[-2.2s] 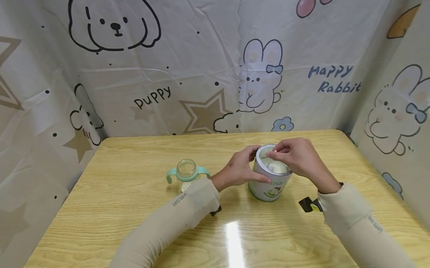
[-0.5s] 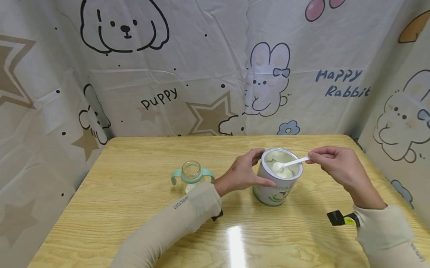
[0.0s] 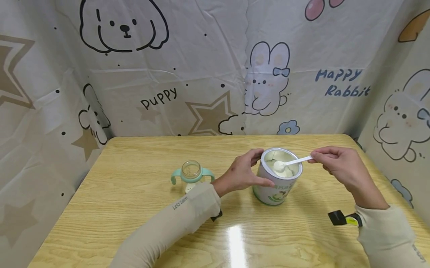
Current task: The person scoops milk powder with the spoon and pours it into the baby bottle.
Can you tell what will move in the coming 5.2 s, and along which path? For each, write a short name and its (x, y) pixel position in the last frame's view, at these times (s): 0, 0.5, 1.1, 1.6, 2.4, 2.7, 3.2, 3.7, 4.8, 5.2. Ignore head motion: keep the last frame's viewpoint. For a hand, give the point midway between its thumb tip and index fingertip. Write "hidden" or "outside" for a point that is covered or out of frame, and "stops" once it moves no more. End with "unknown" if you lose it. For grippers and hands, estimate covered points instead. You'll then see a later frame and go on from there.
white plastic measuring spoon: (293, 162) (295, 161) (293, 154) (288, 150) (276, 149) (271, 150) (263, 149) (254, 150) (230, 150) (219, 153)
left hand: (268, 165) (266, 165) (259, 163) (254, 160) (242, 157) (237, 156) (228, 156) (215, 156) (196, 165) (194, 168)
right hand: (309, 153) (310, 153) (310, 146) (305, 142) (292, 140) (286, 140) (279, 140) (270, 139) (245, 140) (234, 141)

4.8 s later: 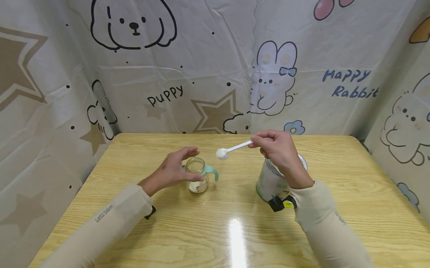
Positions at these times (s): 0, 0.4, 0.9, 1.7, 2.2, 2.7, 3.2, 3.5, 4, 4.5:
white plastic measuring spoon: (234, 148) (224, 151) (212, 154) (206, 162) (209, 161) (217, 152) (234, 145) (246, 144) (266, 144) (283, 144)
left hand: (201, 162) (198, 166) (197, 167) (197, 167) (197, 167) (199, 160) (209, 154) (220, 153) (231, 154) (242, 156)
right hand: (250, 138) (239, 140) (226, 144) (216, 158) (220, 158) (229, 147) (248, 139) (261, 137) (281, 139) (300, 139)

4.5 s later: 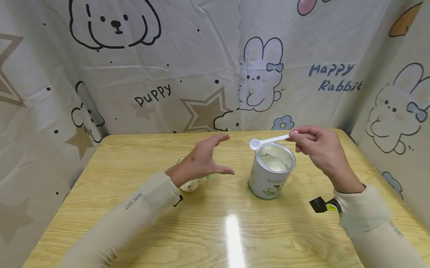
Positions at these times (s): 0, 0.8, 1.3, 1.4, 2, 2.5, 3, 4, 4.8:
white plastic measuring spoon: (271, 140) (286, 148) (286, 152) (285, 153) (278, 157) (273, 163) (272, 160) (284, 157) (282, 148)
left hand: (231, 153) (249, 160) (258, 160) (260, 161) (265, 160) (265, 161) (265, 161) (265, 161) (252, 159)
right hand: (288, 135) (302, 138) (298, 142) (297, 143) (283, 150) (272, 159) (274, 153) (297, 146) (297, 137)

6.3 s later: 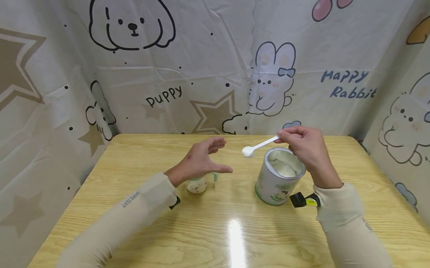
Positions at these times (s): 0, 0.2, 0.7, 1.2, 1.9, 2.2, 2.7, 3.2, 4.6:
white plastic measuring spoon: (261, 144) (257, 144) (242, 147) (228, 147) (212, 154) (207, 159) (207, 160) (209, 160) (242, 144)
left hand: (228, 154) (224, 154) (214, 155) (207, 159) (201, 167) (200, 168) (200, 168) (199, 167) (213, 157)
right hand: (276, 133) (271, 133) (256, 135) (242, 137) (225, 143) (219, 149) (218, 156) (220, 155) (256, 135)

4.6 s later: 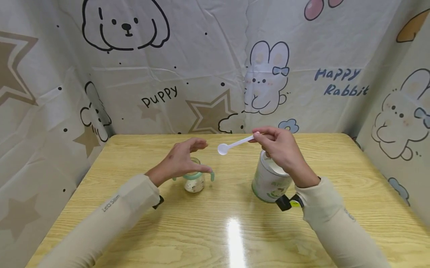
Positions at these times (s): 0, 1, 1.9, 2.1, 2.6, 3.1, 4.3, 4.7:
white plastic measuring spoon: (237, 143) (267, 142) (284, 144) (285, 146) (284, 154) (277, 160) (290, 153) (293, 154)
left hand: (209, 156) (227, 156) (243, 156) (246, 156) (257, 160) (269, 164) stops
right hand: (251, 134) (282, 132) (296, 135) (298, 137) (292, 147) (279, 161) (301, 144) (304, 145)

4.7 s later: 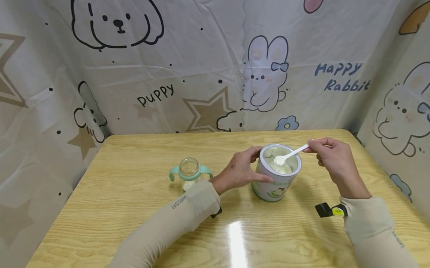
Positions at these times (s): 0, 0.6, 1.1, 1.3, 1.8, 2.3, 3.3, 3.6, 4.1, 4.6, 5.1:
white plastic measuring spoon: (293, 153) (292, 146) (284, 139) (280, 138) (270, 135) (255, 134) (235, 136) (227, 138) (214, 144) (203, 151) (200, 158)
left hand: (267, 163) (252, 158) (238, 154) (233, 153) (221, 151) (207, 150) (192, 159) (191, 163) (191, 167) stops
right hand: (304, 144) (304, 137) (298, 130) (294, 128) (282, 126) (269, 124) (249, 126) (241, 129) (227, 134) (216, 142) (210, 150)

